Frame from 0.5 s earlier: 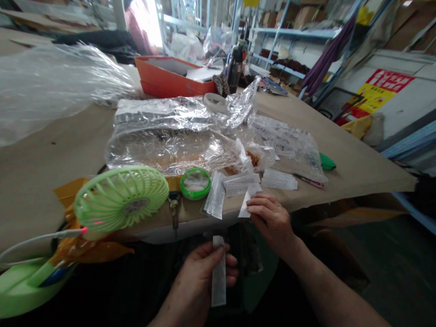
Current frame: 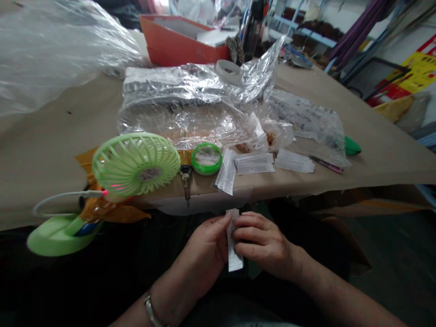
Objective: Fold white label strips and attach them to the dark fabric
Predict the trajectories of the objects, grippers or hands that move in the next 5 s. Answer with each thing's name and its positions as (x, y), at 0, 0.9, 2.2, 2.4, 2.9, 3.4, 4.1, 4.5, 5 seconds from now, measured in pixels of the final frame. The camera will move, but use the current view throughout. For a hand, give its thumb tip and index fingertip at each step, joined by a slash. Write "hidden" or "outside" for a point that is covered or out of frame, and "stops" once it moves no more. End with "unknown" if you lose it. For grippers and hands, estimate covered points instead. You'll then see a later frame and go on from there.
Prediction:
white printed label strip: (234, 243) hidden (218, 251) (221, 262) (219, 266) (207, 262) (191, 252) (189, 220) (189, 215)
right hand: (241, 247)/(238, 252) (301, 185)/(296, 184) (234, 229)/(229, 219) (233, 246)/(212, 228) (227, 250)/(215, 239) (219, 243)/(210, 225) (196, 226)/(200, 230) (195, 216)/(195, 220) (195, 212)/(193, 215)

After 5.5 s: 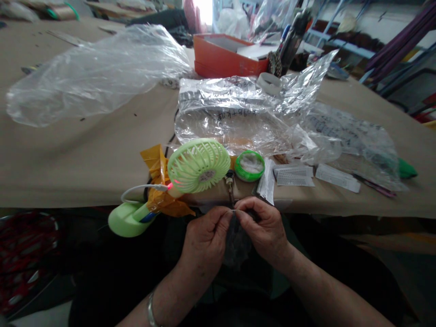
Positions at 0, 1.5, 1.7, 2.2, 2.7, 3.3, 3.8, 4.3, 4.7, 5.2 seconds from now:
white printed label strip: hidden (280, 198) (280, 231) (267, 247) (276, 255) (278, 249) (273, 249) (268, 248) (266, 252) (256, 247)
white printed label strip: hidden hidden hidden (293, 179) (283, 235) (279, 245) hidden hidden hidden hidden
white printed label strip: hidden hidden hidden hidden hidden hidden (338, 176) (340, 192) (278, 240) (258, 246)
left hand: (229, 216)/(235, 221) (280, 218)/(284, 226) (284, 217)/(287, 222) (280, 227)/(276, 231) (292, 229)/(292, 228) (292, 231)/(291, 236) unknown
right hand: (239, 213)/(237, 216) (291, 215)/(285, 214) (292, 252)/(283, 251) (290, 198)/(289, 186) (294, 242)/(288, 243) (289, 258)/(283, 253) (325, 200)/(329, 186) (343, 202)/(332, 192) (283, 252)/(272, 248) (262, 256)/(252, 255)

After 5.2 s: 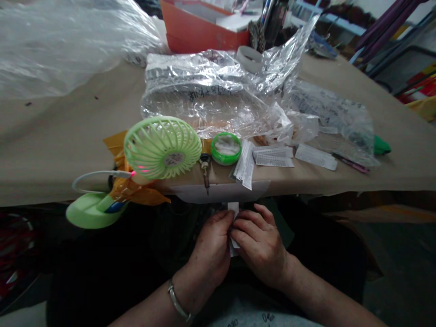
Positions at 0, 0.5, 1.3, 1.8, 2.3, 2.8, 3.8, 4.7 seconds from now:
white printed label strip: (233, 229) (230, 233) (231, 256) (225, 251) (220, 248) (208, 217) (208, 200) hidden
left hand: (241, 212)/(243, 215) (235, 211)/(238, 215) (245, 233)/(249, 247) (239, 229)/(242, 237) (230, 225)/(235, 234) (211, 221)/(217, 221) (203, 202)/(209, 207) (205, 215)/(209, 206)
right hand: (238, 236)/(230, 236) (235, 247)/(236, 231) (242, 242)/(228, 238) (231, 232)/(223, 218) (229, 221)/(229, 223) (212, 215)/(216, 221) (212, 199)/(213, 204) (225, 164)/(225, 149)

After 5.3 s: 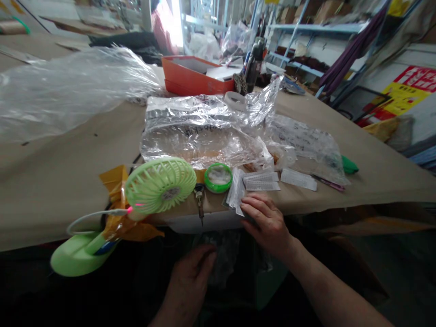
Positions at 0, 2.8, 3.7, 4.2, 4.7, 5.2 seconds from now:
white printed label strip: (238, 195) (244, 256) (244, 267) (245, 271) (242, 274) (245, 285)
white printed label strip: hidden (299, 197) (242, 262) hidden hidden hidden
left hand: (214, 255)/(218, 252) (255, 242)/(252, 244) (254, 246)/(256, 246) (253, 251)/(257, 260) (250, 252)/(255, 263) (255, 261)/(261, 286)
right hand: (242, 221)/(239, 209) (303, 202)/(297, 200) (252, 272)/(245, 277) (259, 250)/(251, 228) (252, 255)/(245, 232) (257, 270)/(243, 260)

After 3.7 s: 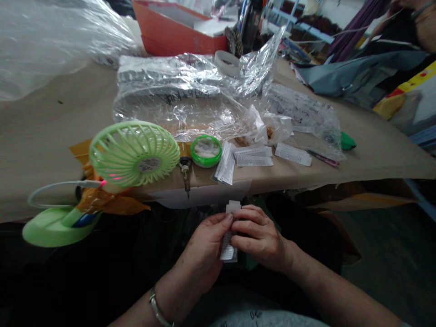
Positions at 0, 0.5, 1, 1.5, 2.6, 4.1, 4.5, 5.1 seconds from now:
white printed label strip: (230, 236) (232, 240) (228, 243) (230, 251) (197, 237) (190, 202) hidden hidden
left hand: (241, 217)/(243, 217) (240, 222)/(244, 230) (236, 223)/(242, 232) (241, 230)/(246, 252) (205, 224)/(210, 242) (183, 205)/(190, 209) (189, 219)/(195, 216) (216, 221)/(221, 221)
right hand: (237, 240)/(232, 245) (246, 220)/(238, 201) (238, 226)/(233, 205) (242, 239)/(230, 230) (200, 217)/(205, 222) (193, 200)/(193, 205) (224, 207)/(227, 211) (237, 184)/(231, 185)

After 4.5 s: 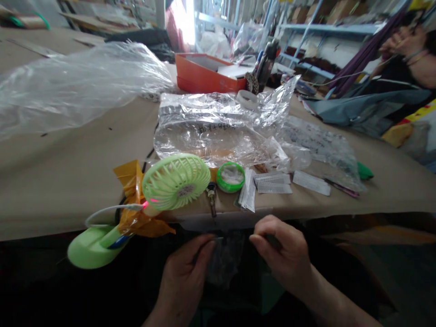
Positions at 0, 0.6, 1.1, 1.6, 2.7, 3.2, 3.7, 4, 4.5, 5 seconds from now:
white printed label strip: hidden (253, 197) (258, 240) (254, 250) (257, 252) (255, 261) (250, 263) (248, 265) (245, 270) (247, 283)
white printed label strip: hidden hidden hidden hidden hidden (315, 203) (247, 260) (245, 262) hidden hidden
left hand: (213, 245)/(217, 241) (239, 250)/(244, 249) (265, 227)/(267, 230) (264, 234)/(263, 236) (265, 238)/(262, 237) (266, 243)/(263, 244) (257, 243)/(258, 245) (256, 244)/(257, 246) (251, 249)/(257, 252) (257, 259)/(261, 272)
right hand: (252, 235)/(255, 241) (261, 211)/(256, 212) (270, 260)/(263, 260) (272, 207)/(270, 200) (297, 201)/(305, 179) (321, 209)/(314, 207) (255, 269)/(249, 276) (253, 274)/(249, 280) (265, 261)/(259, 243) (257, 270)/(245, 259)

